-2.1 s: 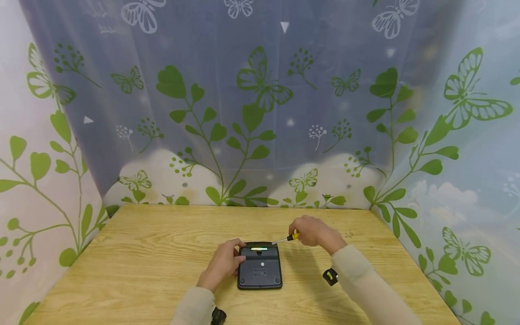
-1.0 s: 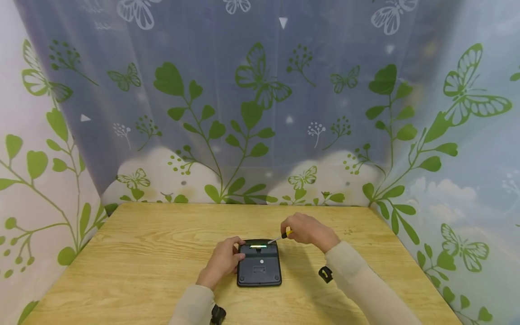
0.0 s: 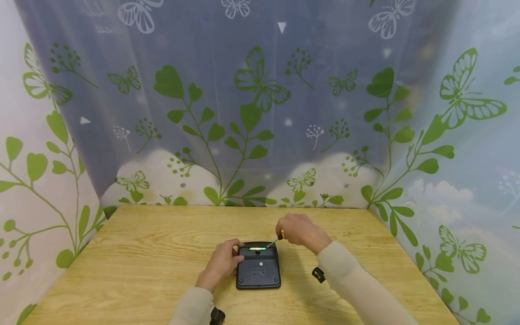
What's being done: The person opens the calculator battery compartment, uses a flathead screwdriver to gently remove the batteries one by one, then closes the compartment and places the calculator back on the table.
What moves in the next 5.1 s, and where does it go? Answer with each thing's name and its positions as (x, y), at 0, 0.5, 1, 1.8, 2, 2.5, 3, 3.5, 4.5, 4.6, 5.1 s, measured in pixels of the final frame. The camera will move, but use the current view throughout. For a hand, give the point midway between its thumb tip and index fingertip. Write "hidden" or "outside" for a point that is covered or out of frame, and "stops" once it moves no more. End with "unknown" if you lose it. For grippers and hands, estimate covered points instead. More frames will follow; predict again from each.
yellow-handled screwdriver: (283, 234) (281, 234) (277, 235) (274, 235) (276, 236) (283, 236) (285, 237) (281, 235) (272, 239) (272, 239) (278, 235)

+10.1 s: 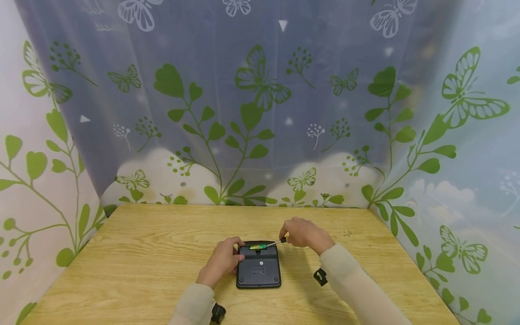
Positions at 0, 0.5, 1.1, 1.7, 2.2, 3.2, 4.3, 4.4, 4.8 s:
yellow-handled screwdriver: (287, 238) (292, 238) (293, 238) (300, 239) (316, 245) (341, 250) (352, 251) stops
right hand: (283, 238) (289, 237) (290, 235) (295, 236) (309, 239) (335, 243) (346, 244) stops

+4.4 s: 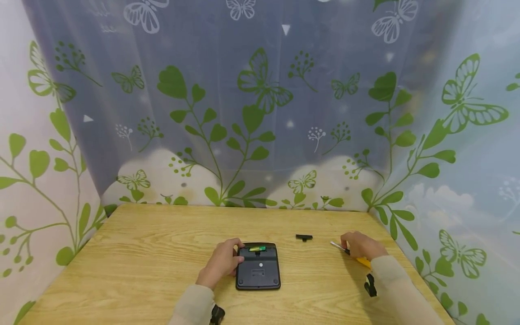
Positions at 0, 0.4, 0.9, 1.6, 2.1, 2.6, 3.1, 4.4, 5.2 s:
right hand: (346, 247) (345, 246) (346, 245) (344, 242) (326, 235) (307, 239) (290, 240) (267, 243) (261, 244)

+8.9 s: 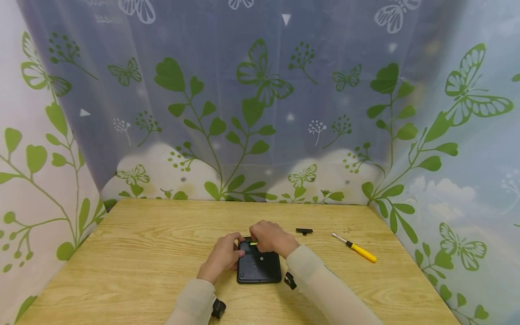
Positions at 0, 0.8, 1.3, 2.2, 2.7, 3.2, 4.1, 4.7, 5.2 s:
green and yellow battery: (256, 243) (255, 244) (256, 243) (255, 242) (255, 242) (258, 241) (263, 240) (265, 240) (269, 239)

